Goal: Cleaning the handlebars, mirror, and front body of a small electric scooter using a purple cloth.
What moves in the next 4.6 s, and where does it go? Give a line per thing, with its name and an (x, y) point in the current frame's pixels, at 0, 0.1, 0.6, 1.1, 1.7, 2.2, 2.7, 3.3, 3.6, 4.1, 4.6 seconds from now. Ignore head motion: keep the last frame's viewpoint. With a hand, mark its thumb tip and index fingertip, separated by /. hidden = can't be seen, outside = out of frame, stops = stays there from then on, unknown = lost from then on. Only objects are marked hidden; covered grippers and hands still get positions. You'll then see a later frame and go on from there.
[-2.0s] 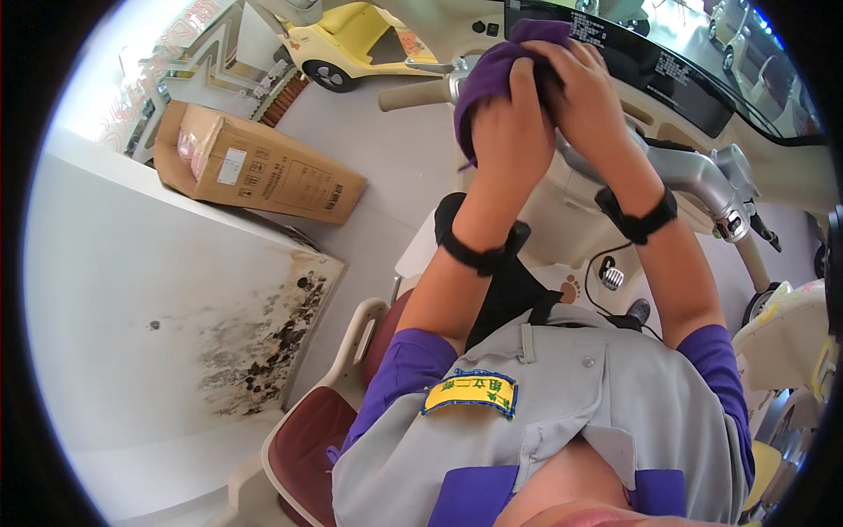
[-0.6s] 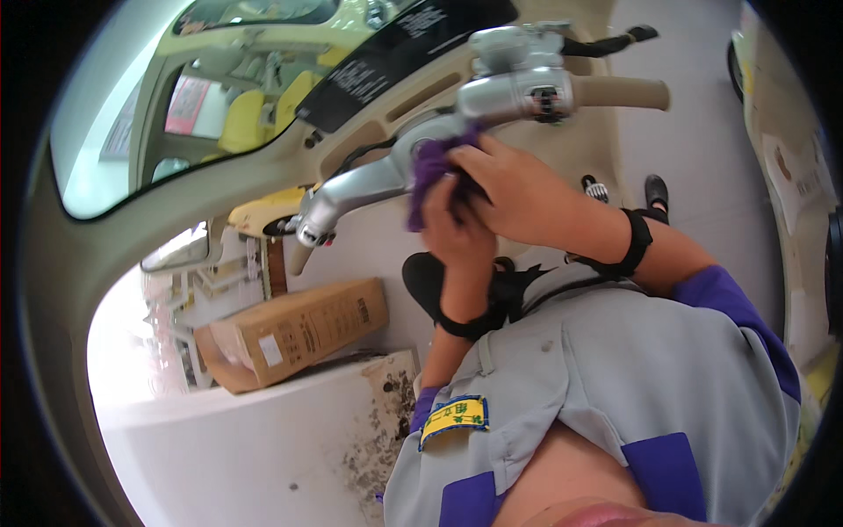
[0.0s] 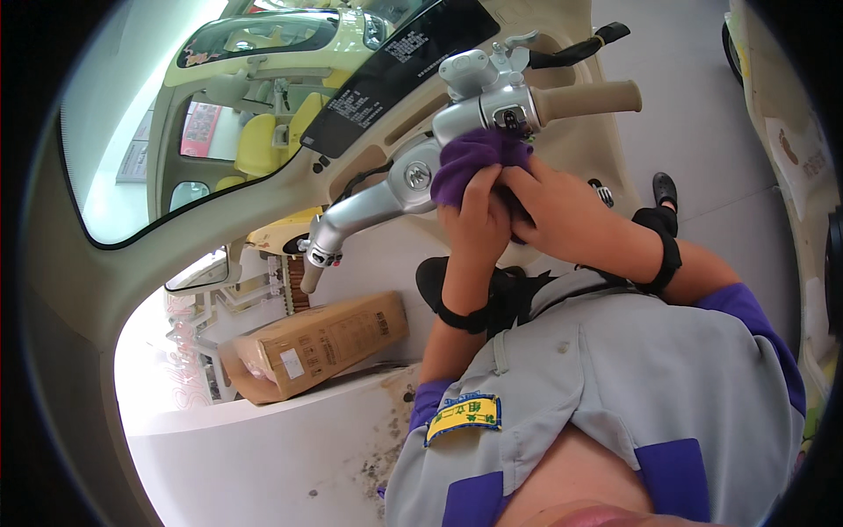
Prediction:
purple cloth: (479, 161) (480, 151) (481, 151) (478, 88) (480, 155) (474, 158) (484, 110) (479, 153) (511, 132) (514, 165) (501, 167)
left hand: (491, 171)/(487, 155) (484, 164)/(471, 139) (505, 159)/(483, 136) (467, 98)/(439, 69) (508, 159)/(461, 142) (474, 157)/(437, 130) (488, 122)/(467, 95) (498, 166)/(463, 127) (506, 160)/(497, 114) (493, 182)/(491, 156) (487, 184)/(483, 161)
right hand: (514, 209)/(499, 176) (509, 204)/(494, 166) (508, 205)/(496, 179) (491, 74)/(482, 52) (511, 185)/(499, 167) (499, 190)/(491, 169) (513, 113)/(490, 92) (520, 184)/(490, 171) (554, 135)/(538, 105) (550, 166)/(542, 147) (525, 151)/(517, 136)

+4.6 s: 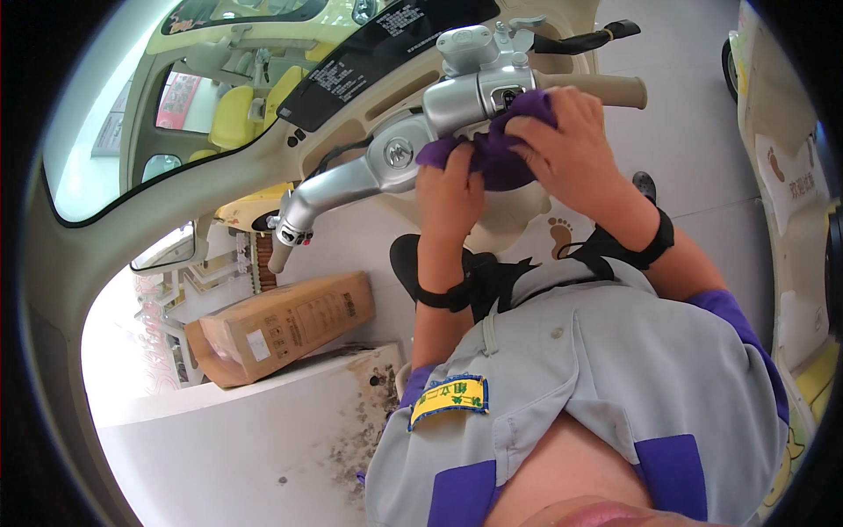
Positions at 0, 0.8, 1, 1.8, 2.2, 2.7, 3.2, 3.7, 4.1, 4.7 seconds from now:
purple cloth: (494, 148) (499, 123) (527, 121) (469, 123) (480, 111) (439, 129) (504, 100) (508, 68) (451, 80) (448, 148)
left hand: (475, 165)/(474, 140) (487, 136)/(468, 127) (516, 147)/(504, 132) (454, 125)/(455, 104) (459, 90)/(452, 77) (433, 109)/(423, 98) (496, 109)/(487, 81) (495, 42)/(482, 18) (473, 82)/(444, 57) (451, 155)/(437, 140)
right hand: (521, 134)/(516, 116) (533, 110)/(539, 93) (551, 108)/(559, 89) (510, 152)/(503, 140) (518, 126)/(509, 110) (469, 145)/(453, 133) (549, 79)/(548, 62) (518, 27)/(507, 12) (481, 80)/(465, 65) (484, 176)/(452, 152)

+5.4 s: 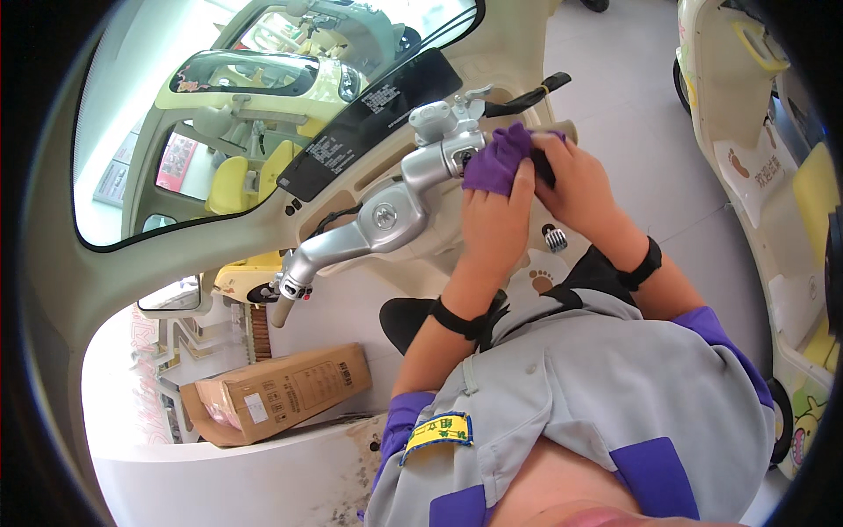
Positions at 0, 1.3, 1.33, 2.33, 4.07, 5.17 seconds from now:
purple cloth: (511, 155) (577, 91) (581, 87) outside (583, 24) (449, 81)
left hand: (529, 182)/(529, 148) (573, 60)/(580, 52) (575, 58)/(584, 53) (664, 47)/(655, 30) (599, 38)/(580, 32) (480, 68)/(451, 73)
right hand: (536, 167)/(533, 128) (554, 60)/(548, 57) (561, 64)/(554, 61) outside outside/(554, 6) (448, 80)/(429, 84)

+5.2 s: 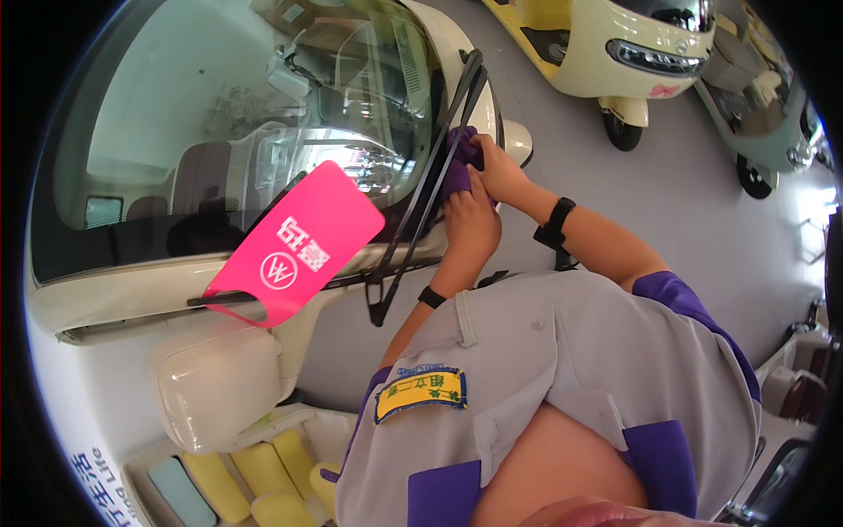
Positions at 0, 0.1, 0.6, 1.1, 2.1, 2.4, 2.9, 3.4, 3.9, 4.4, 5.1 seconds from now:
purple cloth: (461, 161) (464, 151) (546, 55) outside outside outside (679, 6) outside outside outside outside
left hand: (491, 205)/(467, 165) (493, 190)/(471, 153) (544, 83)/(528, 59) outside outside outside (678, 11)/(686, 4) outside outside outside outside
right hand: (468, 160)/(472, 136) (472, 150)/(480, 129) (572, 62)/(571, 60) (645, 8)/outside outside outside (687, 24)/(695, 18) outside outside outside outside

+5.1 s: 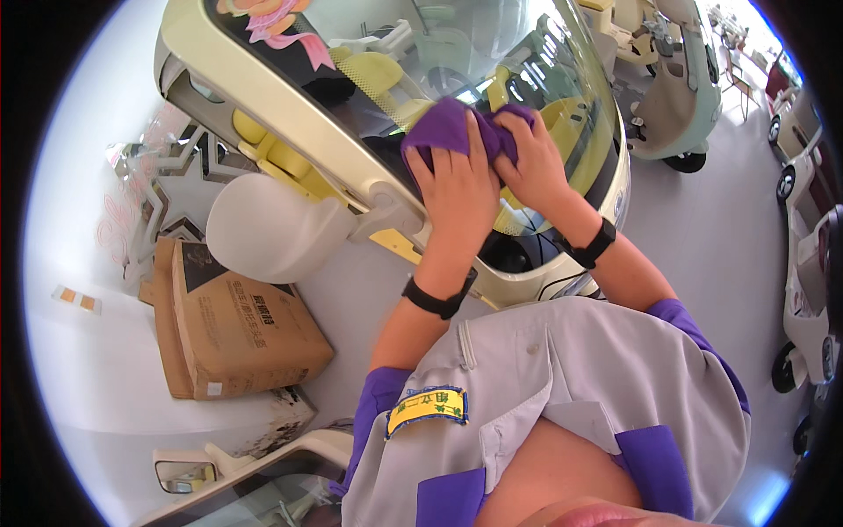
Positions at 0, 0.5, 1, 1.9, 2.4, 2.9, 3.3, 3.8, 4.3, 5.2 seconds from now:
purple cloth: (469, 132) (553, 184) (583, 213) (670, 138) (717, 101) (709, 62) (695, 31) (690, 16) (686, 3) (692, 15)
left hand: (493, 164)/(473, 116) (561, 213)/(563, 175) (591, 235)/(591, 206) (670, 143)/(659, 118) (697, 92)/(695, 80) (688, 42)/(689, 38) (696, 40)/(692, 24) (691, 25)/(687, 9) (688, 12)/outside (691, 22)/(690, 7)
right hand: (503, 154)/(500, 118) (564, 200)/(572, 176) (595, 221)/(596, 200) (680, 150)/(677, 137) (733, 87)/(733, 86) (724, 65)/(723, 60) (697, 41)/(696, 29) (694, 28)/(692, 18) (694, 20)/(691, 8) (696, 25)/(694, 15)

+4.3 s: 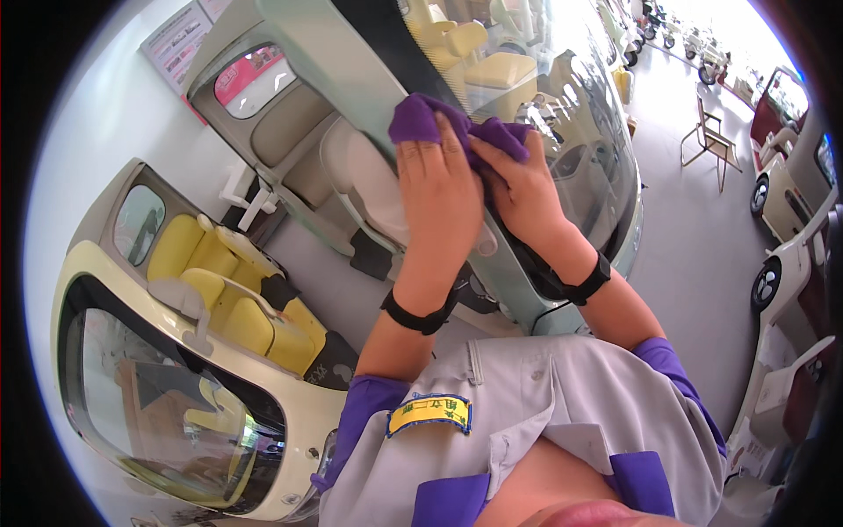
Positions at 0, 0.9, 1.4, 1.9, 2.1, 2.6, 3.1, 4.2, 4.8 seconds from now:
purple cloth: (458, 132) (470, 177) (451, 155) (387, 59) (426, 107) (483, 184) (494, 175) (386, 191) (403, 226)
left hand: (467, 163)/(444, 116) (464, 204)/(457, 154) (448, 185)/(452, 140) (388, 78)/(392, 31) (428, 126)/(430, 85) (476, 204)/(477, 165) (499, 207)/(496, 164) (385, 223)/(374, 198) (402, 249)/(388, 218)
right hand: (496, 176)/(477, 143) (490, 201)/(478, 172) (470, 185)/(469, 153) (415, 100)/(413, 56) (449, 146)/(447, 103) (496, 207)/(497, 172) (508, 206)/(507, 170) (398, 220)/(373, 202) (414, 259)/(390, 241)

